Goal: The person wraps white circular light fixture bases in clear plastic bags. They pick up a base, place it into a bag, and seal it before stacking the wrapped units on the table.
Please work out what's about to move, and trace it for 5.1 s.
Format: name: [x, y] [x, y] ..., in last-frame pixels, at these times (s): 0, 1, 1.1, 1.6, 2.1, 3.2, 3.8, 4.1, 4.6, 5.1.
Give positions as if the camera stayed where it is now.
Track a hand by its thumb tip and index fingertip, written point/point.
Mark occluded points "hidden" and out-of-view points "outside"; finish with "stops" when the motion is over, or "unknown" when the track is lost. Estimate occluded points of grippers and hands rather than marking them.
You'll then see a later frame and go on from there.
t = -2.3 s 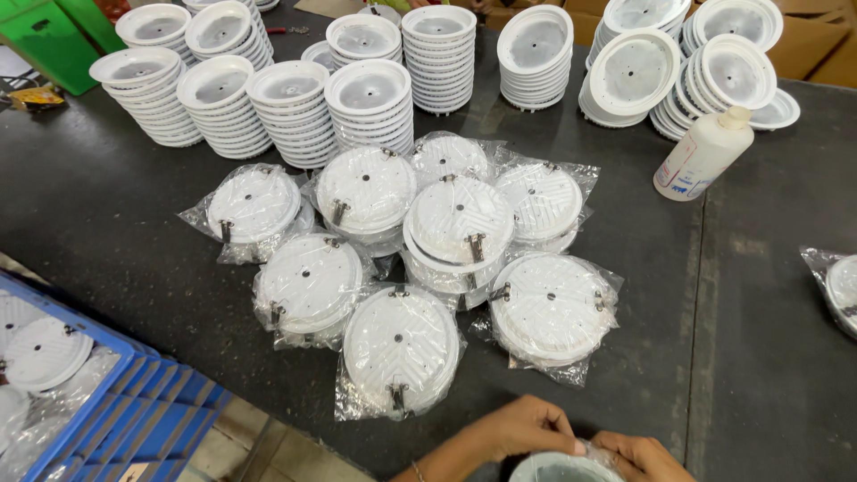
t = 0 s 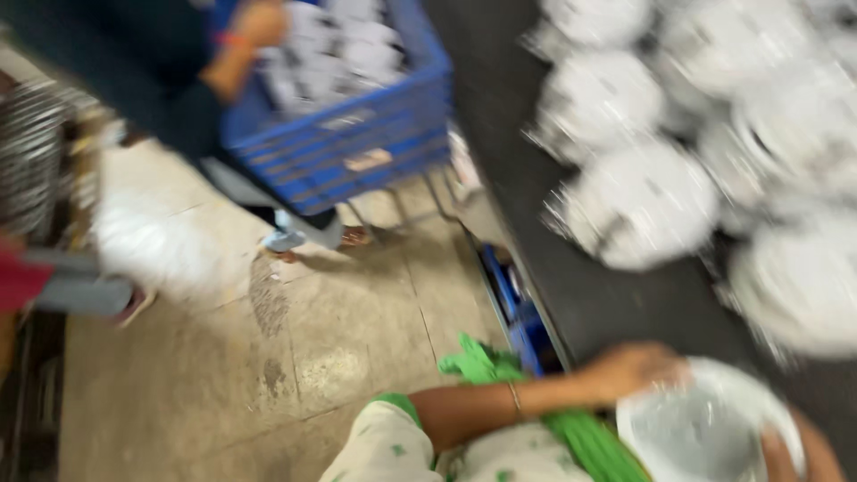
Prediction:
white round fixture base in clear bag: [710, 426] outside outside outside outside [697, 398] [670, 175] [665, 178] [665, 178] hidden
left hand: [679, 379]/[671, 372] [729, 428]/[753, 430] [744, 453]/[768, 422] outside/[766, 440] outside/[750, 458] [610, 342]/[632, 318] [426, 216]/[439, 210] [412, 204]/[423, 200] [453, 193]/[474, 192] [315, 73]/[354, 65]

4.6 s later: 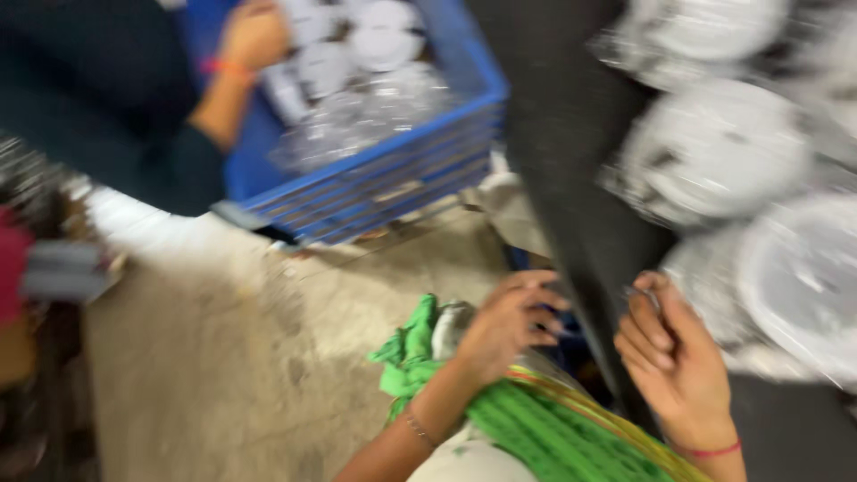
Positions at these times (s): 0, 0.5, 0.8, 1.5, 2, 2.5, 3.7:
white round fixture base with clips: [386, 33] [386, 33] [386, 33] [386, 33] [384, 33] [380, 13] [452, 84]
left hand: [522, 285]/[544, 274] [336, 130]/[383, 108] [309, 67]/[352, 54] [373, 41]/[366, 61] [379, 34]/[375, 48] [364, 24]/[367, 33] [380, 58]/[385, 60]
right hand: [675, 290]/[636, 282] [414, 214]/[403, 170] [393, 157]/[390, 92] [426, 95]/[425, 87] [427, 96]/[424, 92] [426, 97]/[424, 92] [456, 105]/[479, 81]

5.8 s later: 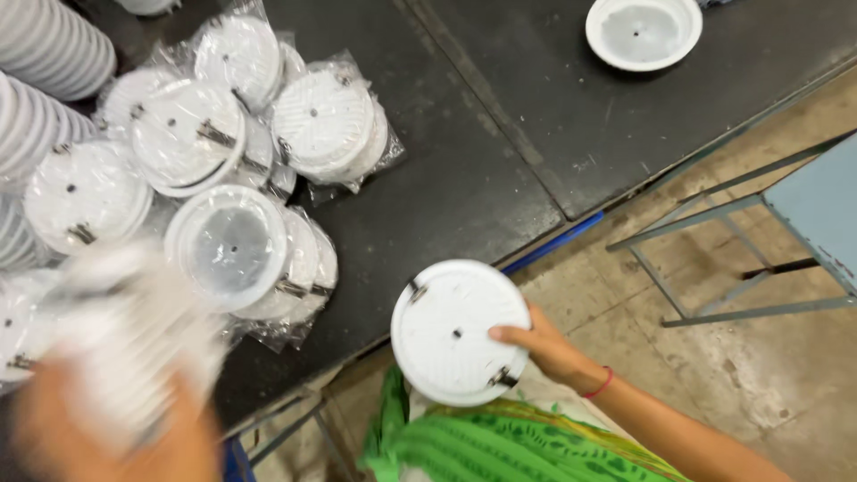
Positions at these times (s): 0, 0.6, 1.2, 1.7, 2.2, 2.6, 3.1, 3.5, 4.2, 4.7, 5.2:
white round fixture base with clips: [459, 332] [599, 249] [607, 92] [502, 32] [495, 38] [495, 38] [495, 35] [495, 23] stops
white round fixture base with clips: hidden [447, 127] [459, 125] [459, 130] [458, 132] [459, 131] [459, 132] [461, 124] stops
right hand: [493, 333]/[479, 301] [630, 257]/[622, 239] [642, 79]/[620, 67] [534, 5]/[516, 0] outside/[507, 12] [525, 5]/[515, 4] [524, 0]/[529, 1] outside [522, 236]/[507, 239] [441, 480]/outside outside

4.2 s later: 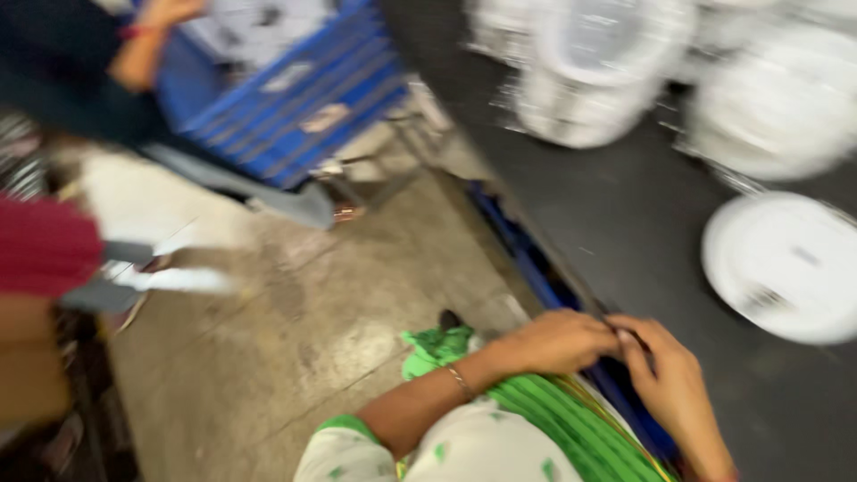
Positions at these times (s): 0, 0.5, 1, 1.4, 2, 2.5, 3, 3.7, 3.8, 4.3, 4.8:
clear plastic bag: hidden hidden hidden [256, 87] [284, 74] [402, 160] [470, 222] [650, 323] [665, 337] [689, 358] [604, 269]
left hand: [593, 353]/[618, 351] [407, 274]/[418, 260] [321, 212]/[325, 196] [299, 154]/[299, 140] [275, 98]/[268, 85] [370, 192]/[376, 165] [433, 209]/[435, 204] [572, 251]/[561, 226] [589, 278]/[585, 267] [615, 298]/[607, 289] [561, 192]/[548, 190]
right hand: [623, 334]/[617, 318] [386, 258]/[383, 244] [273, 74]/[271, 70] [253, 85]/[260, 87] [334, 79]/[327, 74] [426, 198]/[431, 193] [540, 264]/[562, 256] [732, 367]/[738, 368] [765, 384]/[758, 381] [650, 402]/[698, 327] [598, 331]/[644, 282]

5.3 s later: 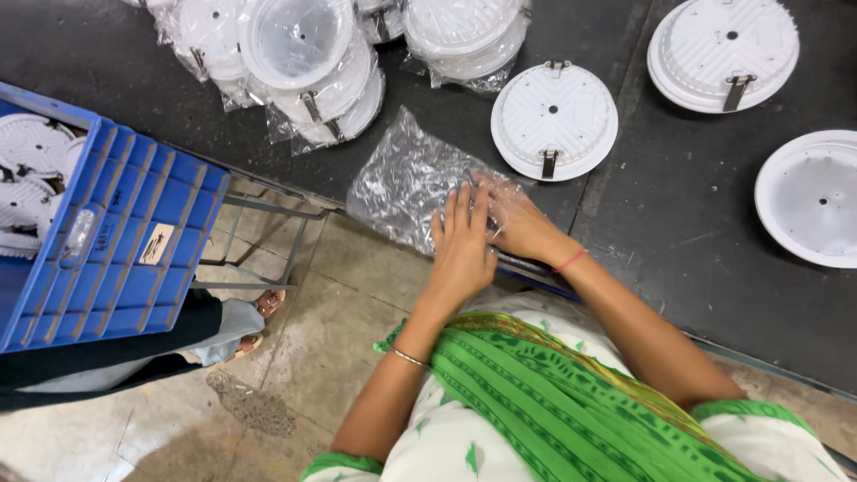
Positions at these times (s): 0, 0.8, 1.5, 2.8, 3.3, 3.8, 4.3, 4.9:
white round fixture base with clips: [553, 119] [553, 128] [660, 205] [612, 277] [631, 298] [669, 265] [671, 223] [682, 263]
clear plastic bag: [422, 185] [431, 189] [470, 221] [513, 215] [579, 209] [682, 147] [665, 161] [663, 221]
left hand: [490, 252]/[478, 188] [474, 208]/[478, 175] [520, 214]/[516, 185] [623, 238]/[641, 202] [660, 288]/[700, 260] [603, 245]/[617, 217] [641, 308]/[637, 296] [665, 327]/[682, 308]
right hand: [480, 234]/[471, 185] [548, 199]/[541, 161] [765, 236]/[738, 207] [695, 288]/[672, 262] [677, 313]/[676, 253] [734, 273]/[746, 230] [735, 248]/[748, 234] [729, 311]/[747, 287]

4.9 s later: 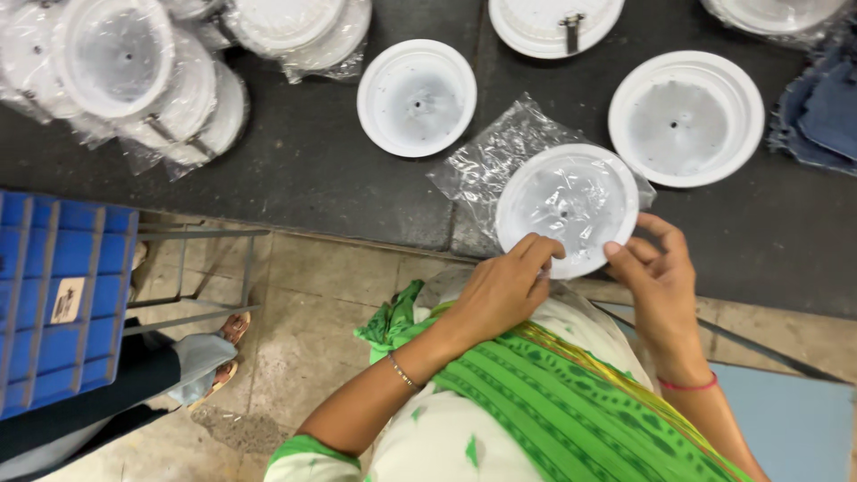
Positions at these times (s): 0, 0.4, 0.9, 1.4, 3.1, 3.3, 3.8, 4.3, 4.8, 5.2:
white round fixture base with clips: [566, 210] [542, 197] [520, 180] [519, 182] [559, 163] [566, 166] [541, 206] [554, 206] [564, 212] [571, 223]
clear plastic bag: [525, 174] [511, 165] [525, 178] [534, 188] [543, 130] [526, 124] [543, 158] [544, 161] [554, 177] [565, 197]
left hand: [548, 277]/[557, 256] [524, 276]/[535, 261] [549, 286]/[548, 272] [551, 294]/[579, 277] [559, 84]/[549, 64] [469, 67]/[460, 41] [519, 137]/[528, 144] [532, 133]/[545, 135] [543, 150]/[548, 148] [550, 162]/[554, 143]
right hand: [611, 248]/[628, 220] [600, 220]/[596, 195] [568, 223]/[559, 197] [577, 223]/[577, 203] [563, 114]/[564, 105] [575, 112]/[576, 98] [625, 168]/[584, 141] [588, 171]/[573, 148] [583, 184]/[576, 167] [581, 184]/[583, 182]

